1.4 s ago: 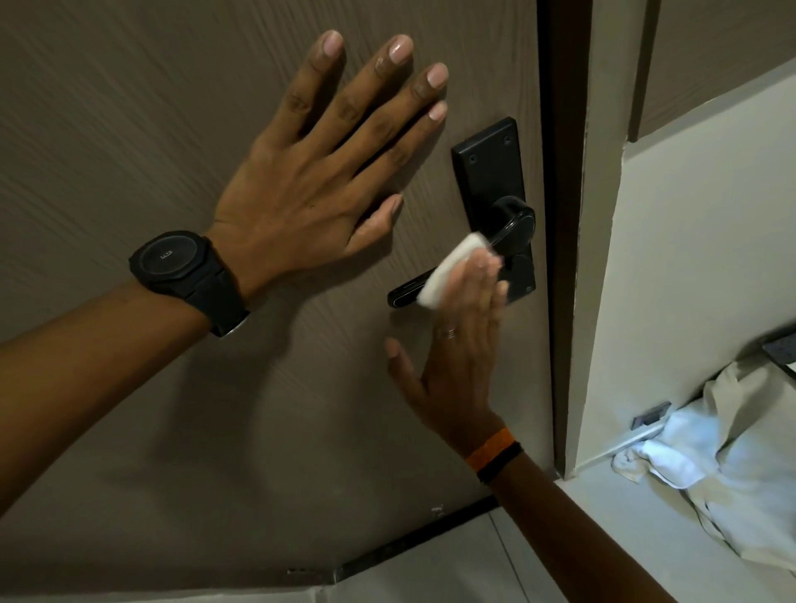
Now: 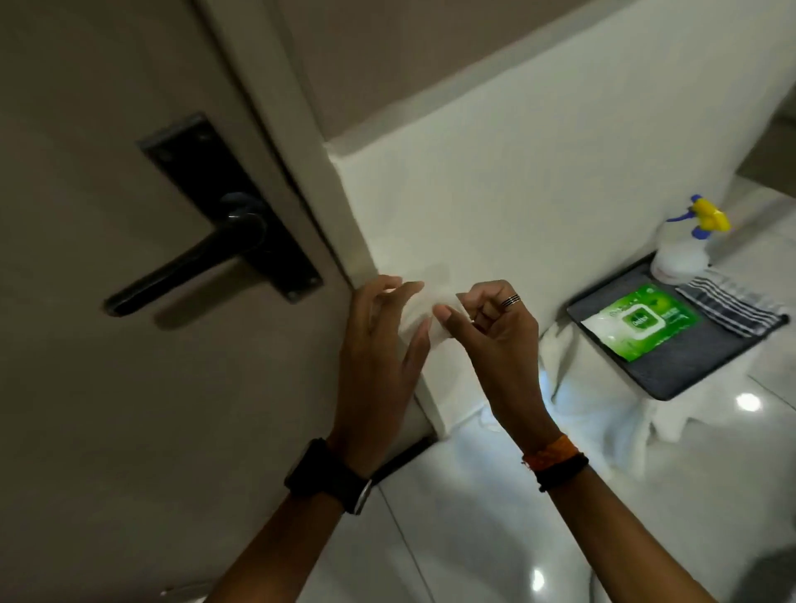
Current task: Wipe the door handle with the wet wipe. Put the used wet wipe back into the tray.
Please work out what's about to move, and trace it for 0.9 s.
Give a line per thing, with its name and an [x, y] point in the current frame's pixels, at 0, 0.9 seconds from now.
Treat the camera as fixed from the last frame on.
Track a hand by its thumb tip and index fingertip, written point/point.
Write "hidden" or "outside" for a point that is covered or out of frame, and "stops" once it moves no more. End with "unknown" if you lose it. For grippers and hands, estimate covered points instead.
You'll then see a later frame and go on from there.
white folded wet wipe: [434, 311] [668, 366]
left hand: [431, 317]/[424, 286] [656, 371]/[656, 364]
right hand: [453, 311]/[471, 306] [679, 367]/[676, 361]

